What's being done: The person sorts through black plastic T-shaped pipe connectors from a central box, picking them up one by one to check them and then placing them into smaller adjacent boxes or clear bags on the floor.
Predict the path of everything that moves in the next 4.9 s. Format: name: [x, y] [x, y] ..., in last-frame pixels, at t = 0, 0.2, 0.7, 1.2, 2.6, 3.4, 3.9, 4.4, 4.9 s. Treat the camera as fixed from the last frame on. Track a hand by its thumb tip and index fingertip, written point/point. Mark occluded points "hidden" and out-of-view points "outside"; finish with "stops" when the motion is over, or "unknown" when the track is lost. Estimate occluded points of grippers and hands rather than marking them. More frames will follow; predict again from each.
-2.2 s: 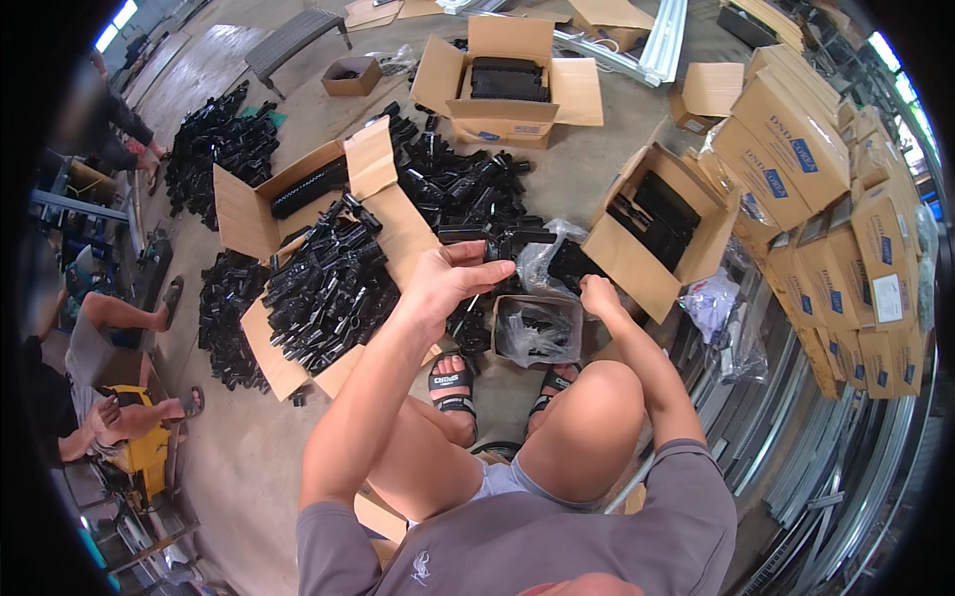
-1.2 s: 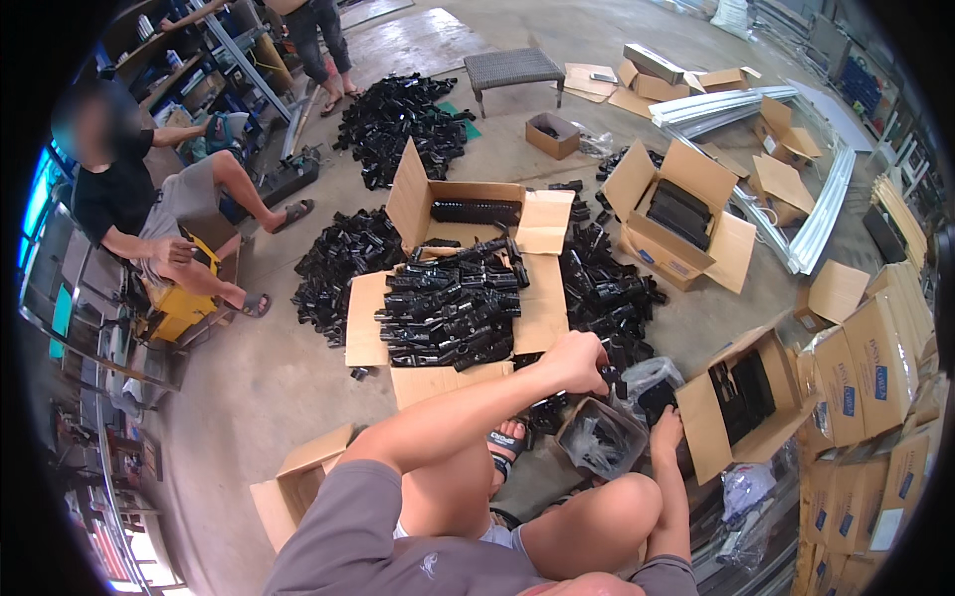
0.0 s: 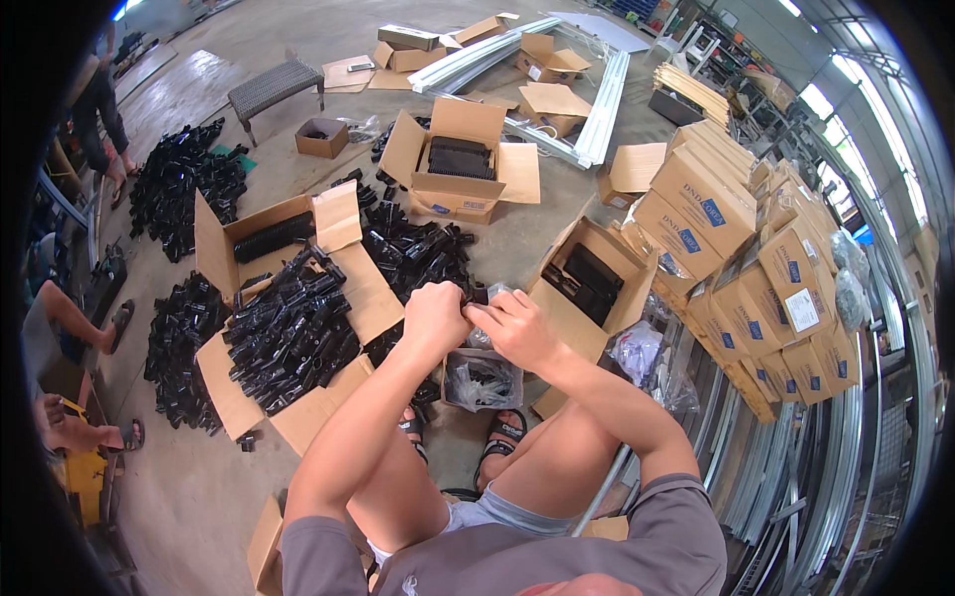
black pipe connector: [473, 297] [460, 291] [461, 276] [449, 287] [453, 263] [481, 249] [479, 247] [480, 248] [487, 248]
left hand: [465, 313]/[456, 307] [465, 307]/[449, 285] [462, 276]/[473, 273] [449, 292]/[457, 284] [457, 272]/[464, 261] [484, 277]/[477, 275] [488, 274]/[480, 273] stops
right hand: [485, 325]/[475, 311] [518, 293]/[518, 281] [490, 385]/[489, 384] [464, 389]/[464, 381] [517, 253]/[514, 243] [496, 263]/[495, 256] [504, 261]/[499, 257] stops

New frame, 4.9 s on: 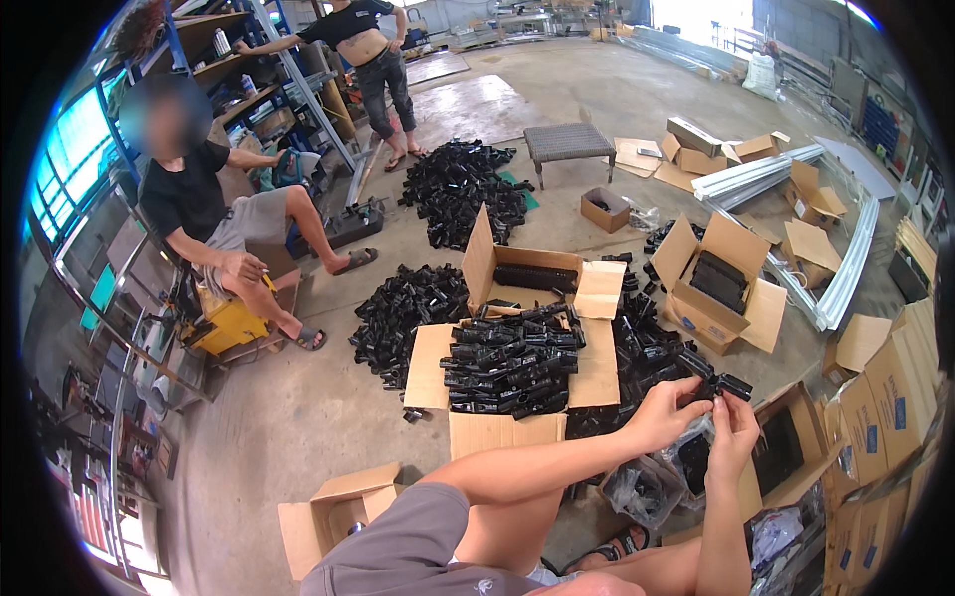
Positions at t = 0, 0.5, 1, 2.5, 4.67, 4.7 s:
black pipe connector: [713, 377] [711, 381] [706, 382] [703, 361] [696, 414] [696, 413]
left hand: [708, 404]/[700, 396] [704, 406]/[696, 401] [699, 410]/[697, 402] [695, 372]/[692, 370] [698, 402]/[703, 396] [698, 403]/[703, 398]
right hand: [721, 398]/[720, 393] [721, 403]/[720, 395] [717, 401]/[713, 398] [734, 414]/[744, 395] [692, 439]/[714, 418] [692, 441]/[715, 418]

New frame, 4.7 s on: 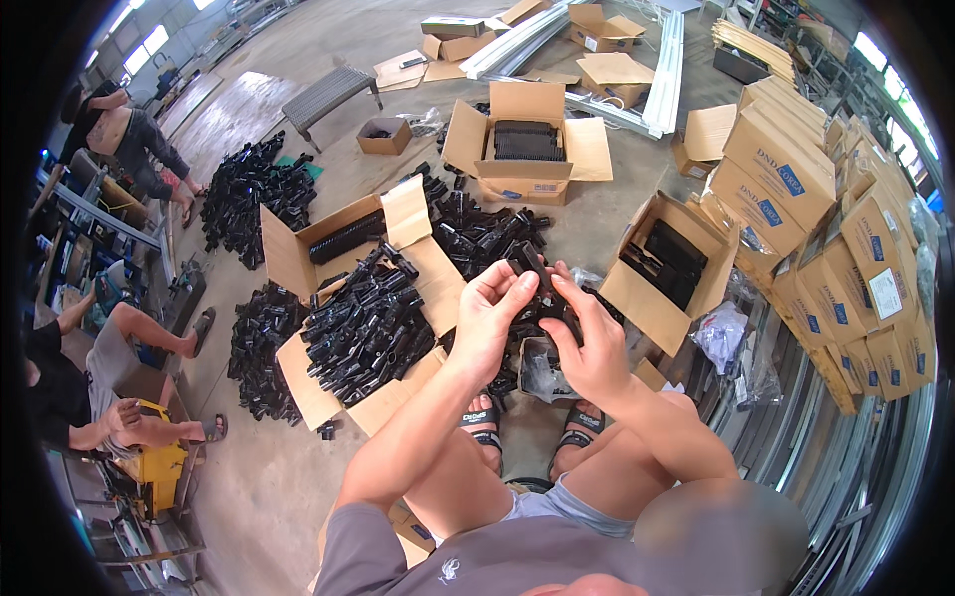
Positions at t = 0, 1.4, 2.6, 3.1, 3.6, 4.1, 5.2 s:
black pipe connector: [539, 286] [567, 290] [580, 312] [578, 316] [571, 299] [550, 296] [555, 292]
left hand: [534, 275]/[539, 266] [580, 297]/[561, 280] [591, 332]/[574, 324] [592, 333]/[578, 318] [576, 309]/[581, 278] [560, 304]/[562, 273] [570, 297]/[570, 268]
right hand: [553, 315]/[561, 280] [584, 310]/[579, 296] [605, 314]/[592, 298] [605, 318]/[591, 296] [589, 357]/[591, 353] [543, 351]/[543, 342] [531, 309]/[532, 296]

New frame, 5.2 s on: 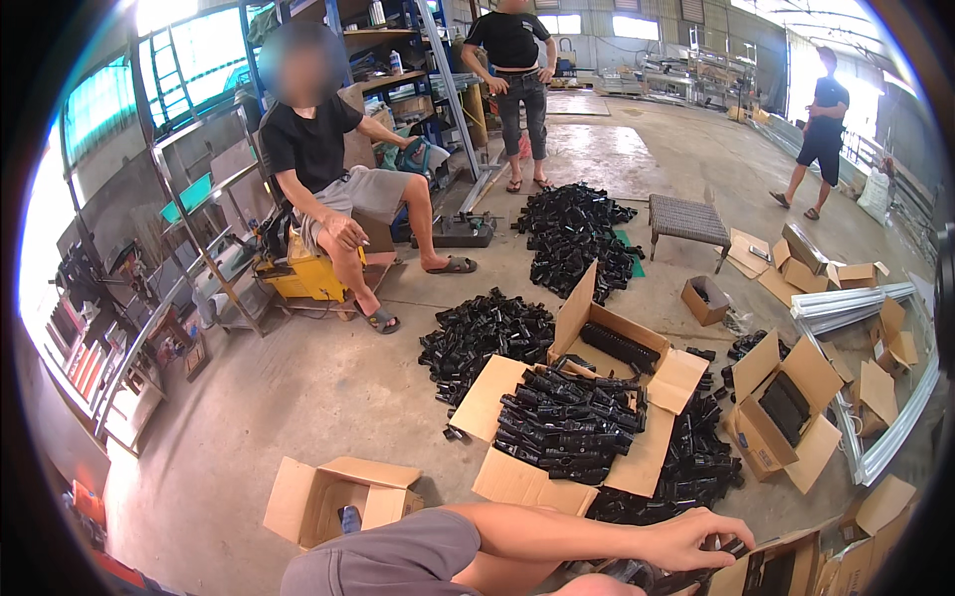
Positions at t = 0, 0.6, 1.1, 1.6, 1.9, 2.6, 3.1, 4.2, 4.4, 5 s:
black pipe connector: [725, 548] [730, 558] [728, 542] [718, 554] [718, 555] [705, 548] [707, 559] [710, 560] [713, 560] [699, 555]
left hand: [728, 560]/[748, 543] [727, 565]/[745, 549] [728, 549]/[748, 528] [726, 552]/[747, 533] [727, 552]/[747, 535] [722, 533]/[743, 514] [725, 548]/[746, 533] [721, 557]/[742, 544] [723, 558]/[744, 544] [716, 546]/[721, 518]
right hand: [677, 534]/[686, 526] [706, 545]/[716, 538] [735, 559]/[745, 553] [723, 575]/[732, 572] [726, 572]/[734, 569] [715, 568]/[726, 567] [719, 565]/[730, 563] [723, 566]/[721, 566] [717, 567]/[723, 561] [709, 556]/[711, 546]

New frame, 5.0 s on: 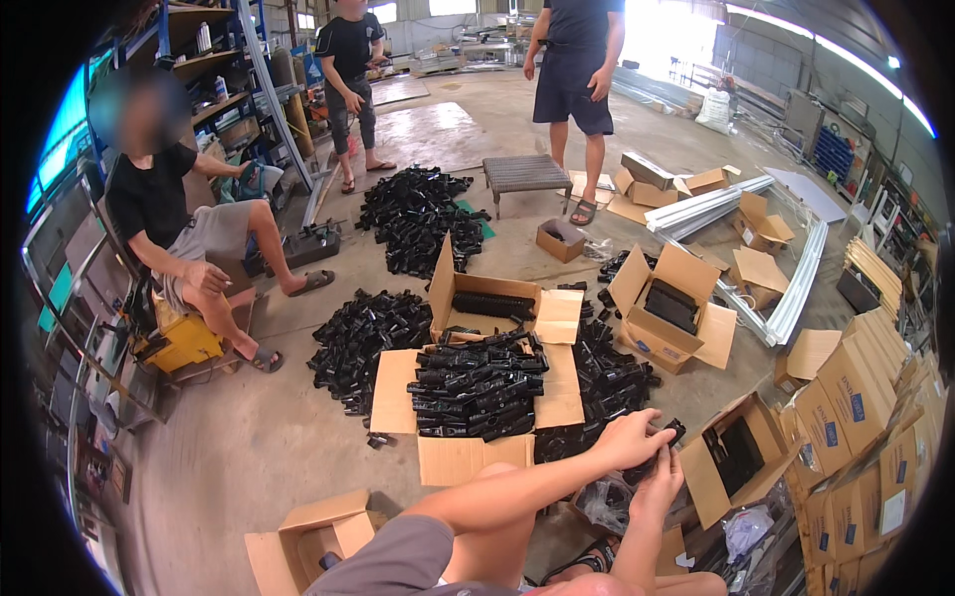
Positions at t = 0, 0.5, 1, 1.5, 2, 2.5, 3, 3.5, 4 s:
black pipe connector: [658, 447] [647, 429] [637, 407] [618, 399] [628, 402] [630, 400] [616, 398] [638, 392] [645, 394]
left hand: [669, 432]/[659, 410] [647, 417]/[653, 419] [638, 389]/[645, 396] [617, 388]/[621, 391] [624, 396]/[627, 392] [626, 394]/[630, 390] [619, 394]/[620, 388] [633, 394]/[633, 383] [641, 397]/[641, 381]
right hand: [668, 443]/[664, 436] [659, 428]/[662, 417] [613, 498]/[615, 503] [611, 497]/[613, 497] [608, 497]/[610, 498] [606, 499]/[605, 501] [653, 439]/[656, 433] [656, 406]/[658, 398] [665, 402]/[664, 395]

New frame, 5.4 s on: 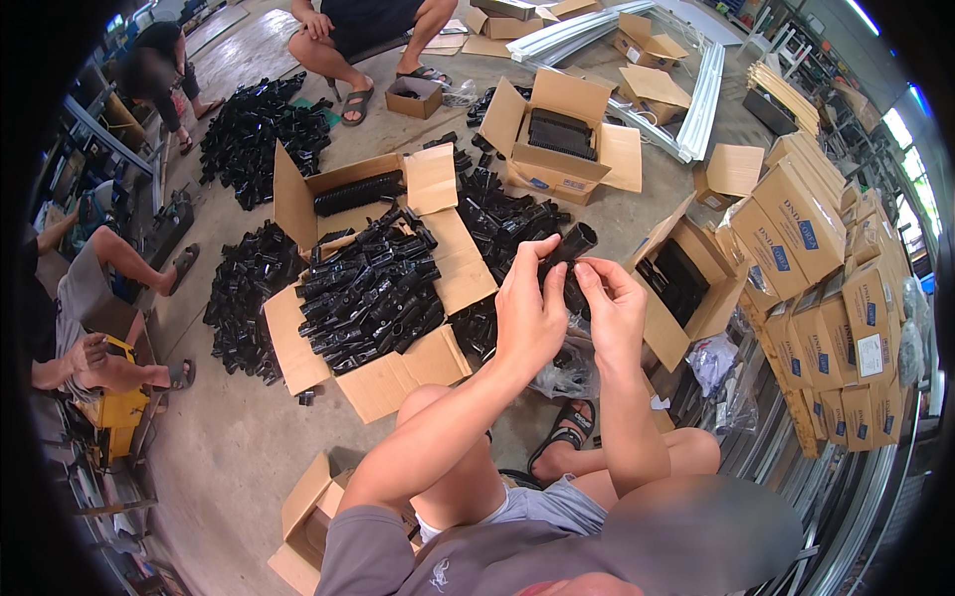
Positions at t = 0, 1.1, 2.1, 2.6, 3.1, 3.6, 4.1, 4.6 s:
right hand: [580, 266]/[577, 262] [585, 268]/[579, 267] [586, 269]/[581, 267] [597, 267]/[592, 263] [587, 268]/[584, 264] [595, 270]/[591, 267] [602, 271]/[592, 269] [603, 278]/[589, 277]

